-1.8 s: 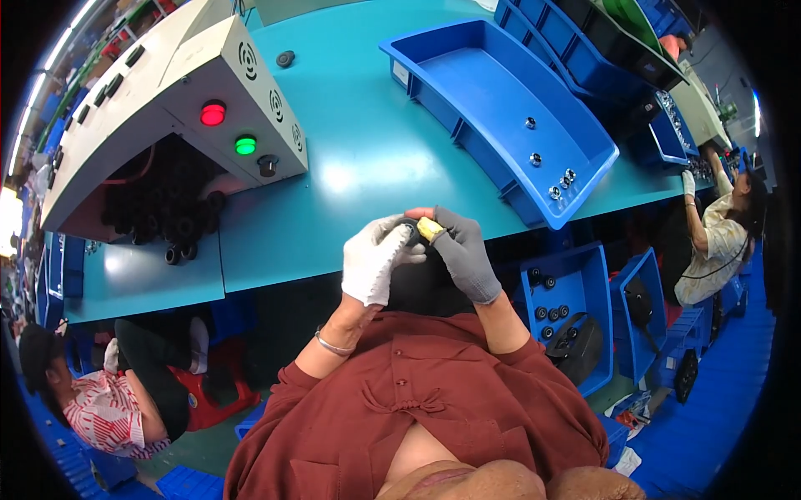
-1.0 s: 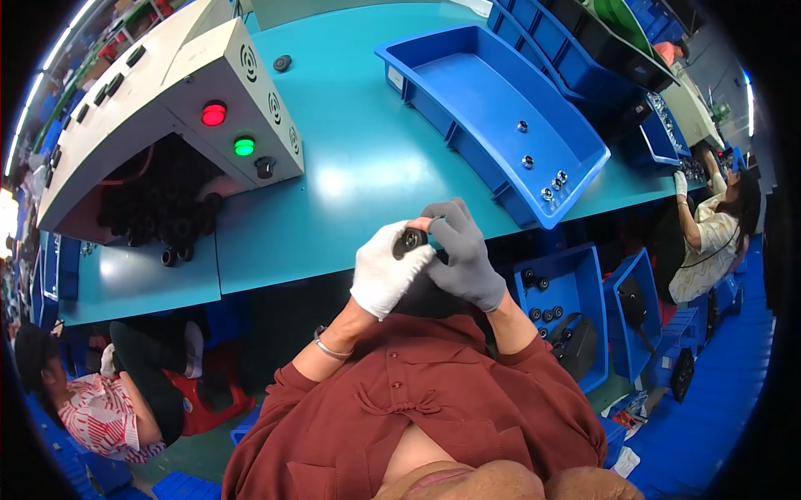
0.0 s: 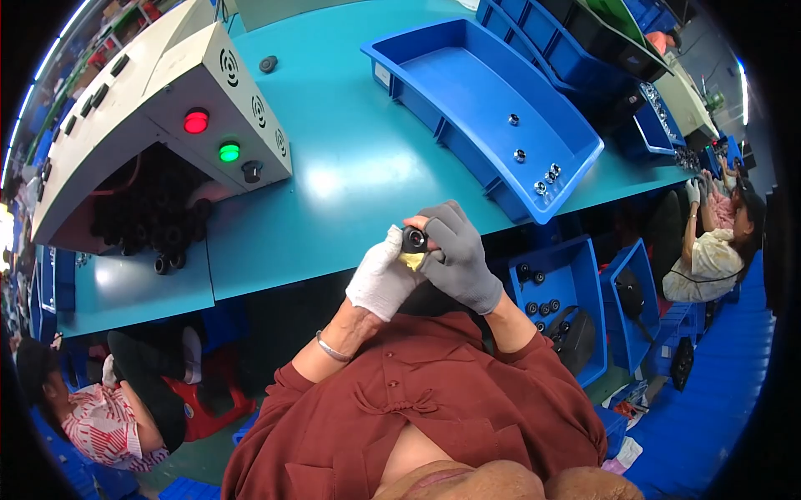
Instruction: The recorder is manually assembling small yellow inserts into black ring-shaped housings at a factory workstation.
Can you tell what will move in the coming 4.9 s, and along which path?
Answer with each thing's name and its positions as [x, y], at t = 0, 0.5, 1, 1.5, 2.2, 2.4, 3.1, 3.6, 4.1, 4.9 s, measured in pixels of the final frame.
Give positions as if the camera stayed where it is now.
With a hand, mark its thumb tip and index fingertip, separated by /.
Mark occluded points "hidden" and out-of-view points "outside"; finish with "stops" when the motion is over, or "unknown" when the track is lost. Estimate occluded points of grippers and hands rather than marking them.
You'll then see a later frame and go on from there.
black toy wheel with chrome hub: [414, 239] [415, 240] [414, 235] [410, 235] [415, 245] [419, 247] [412, 244] [421, 243] [440, 266] hidden
left hand: [393, 226]/[419, 226] [387, 226]/[419, 228] [401, 240]/[415, 231] [411, 238]/[400, 236] [400, 240]/[405, 243] [413, 249]/[413, 251] [413, 255]/[407, 241] [405, 245]/[409, 243] [421, 254]/[444, 257] [204, 191]/[196, 177]
right hand: [428, 252]/[415, 224] [420, 254]/[416, 225] [426, 248]/[423, 222] [433, 248]/[420, 227] [434, 245]/[419, 224] [433, 242]/[418, 232] [427, 241]/[421, 239] [427, 264]/[424, 232] [443, 280]/[449, 257] [575, 183]/[573, 163]

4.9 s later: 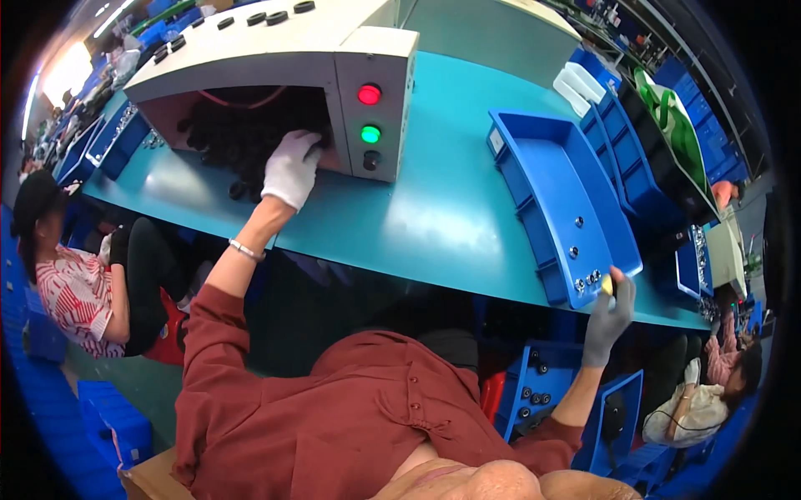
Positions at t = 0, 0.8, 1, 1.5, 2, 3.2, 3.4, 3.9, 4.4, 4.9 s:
black rubber tire ring: hidden [343, 187] [391, 228] [433, 264] [438, 302] [439, 311] [430, 302] [444, 303] [443, 294] [447, 309]
chrome wheel hub insert: [573, 251] [553, 262] [547, 266] [529, 275] [459, 319] [442, 314] [442, 313] [442, 309] hidden hidden
left hand: [317, 149]/[317, 134] [342, 204]/[334, 160] [395, 249]/[392, 209] [433, 286]/[431, 246] [439, 317]/[443, 287] [434, 324]/[441, 298] [436, 312]/[440, 297] [446, 314]/[450, 298] [447, 302]/[448, 291] [446, 311]/[450, 302]
right hand: [609, 287]/[613, 269] [576, 260]/[579, 254] [575, 259]/[577, 252] [529, 286]/[533, 267] [460, 330]/[464, 308] [440, 325]/[454, 314] [441, 323]/[444, 308] [444, 320]/[452, 306] [454, 309]/[459, 294] [458, 326]/[463, 301]

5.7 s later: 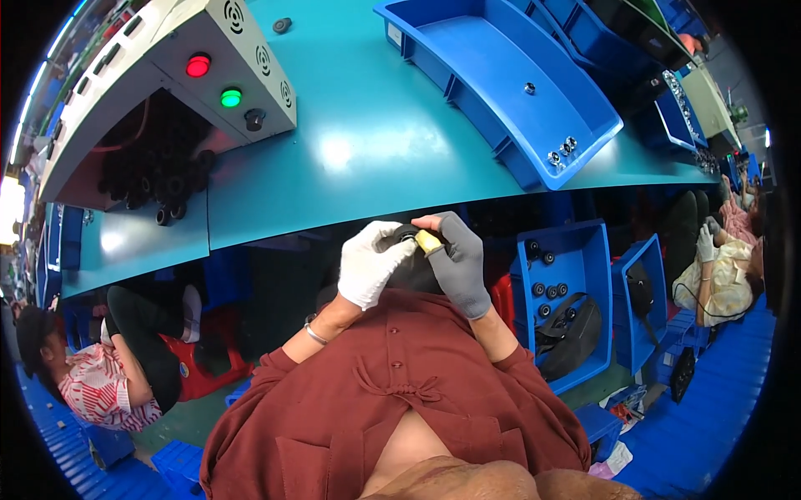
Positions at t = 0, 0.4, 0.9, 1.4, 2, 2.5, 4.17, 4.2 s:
black rubber tire ring: [403, 235] [402, 240] [402, 239] [404, 240] [424, 258] [453, 251] [426, 263] [428, 263]
chrome wheel hub insert: [407, 239] hidden hidden hidden [422, 258] [453, 251] hidden hidden
left hand: [410, 248]/[408, 233] [405, 243]/[403, 234] [406, 244]/[401, 235] [404, 244]/[404, 239] [411, 256]/[418, 257] [436, 248]/[444, 262] [405, 258]/[422, 254] [407, 262]/[423, 255]
right hand: [427, 240]/[419, 224] [426, 244]/[412, 228] [425, 240]/[415, 223] [422, 251]/[413, 229] [421, 279]/[422, 247] [447, 266]/[448, 235] [430, 275]/[431, 252] [433, 273]/[434, 251]

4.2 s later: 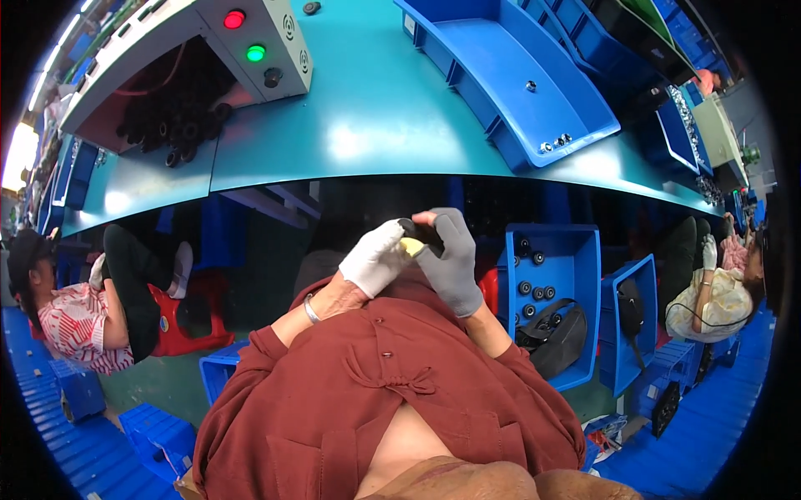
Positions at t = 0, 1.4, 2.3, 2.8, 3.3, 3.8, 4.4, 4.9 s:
black rubber tire ring: [412, 231] [430, 238] [434, 228] [437, 218] [425, 219] [421, 212] [419, 215] [423, 224]
chrome wheel hub insert: hidden [429, 238] [434, 225] [437, 218] [426, 219] [423, 212] [418, 215] hidden
left hand: [392, 227]/[409, 225] [418, 229]/[426, 237] [420, 217]/[425, 219] [419, 204]/[436, 214] [411, 207]/[426, 213] [411, 213]/[417, 213] [409, 207]/[415, 217] [419, 219]/[417, 228]
right hand: [416, 241]/[419, 218] [438, 249]/[438, 226] [438, 232]/[433, 208] [436, 228]/[442, 201] [426, 228]/[428, 202] [437, 214]/[419, 199] [437, 215]/[419, 209] [435, 217]/[427, 223]

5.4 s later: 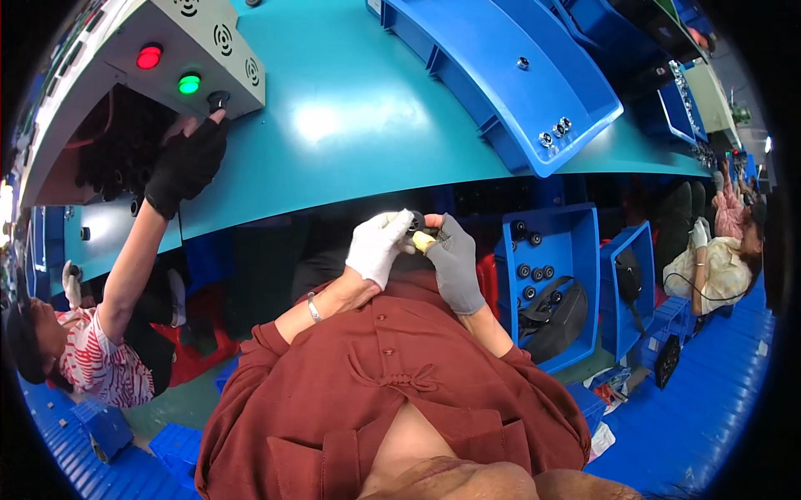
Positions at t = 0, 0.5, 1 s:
left hand: [405, 214]/[414, 220] [421, 231]/[423, 235] [345, 239]/[350, 234]
right hand: [422, 238]/[419, 223] [430, 242]/[426, 228] [554, 219]/[553, 201]

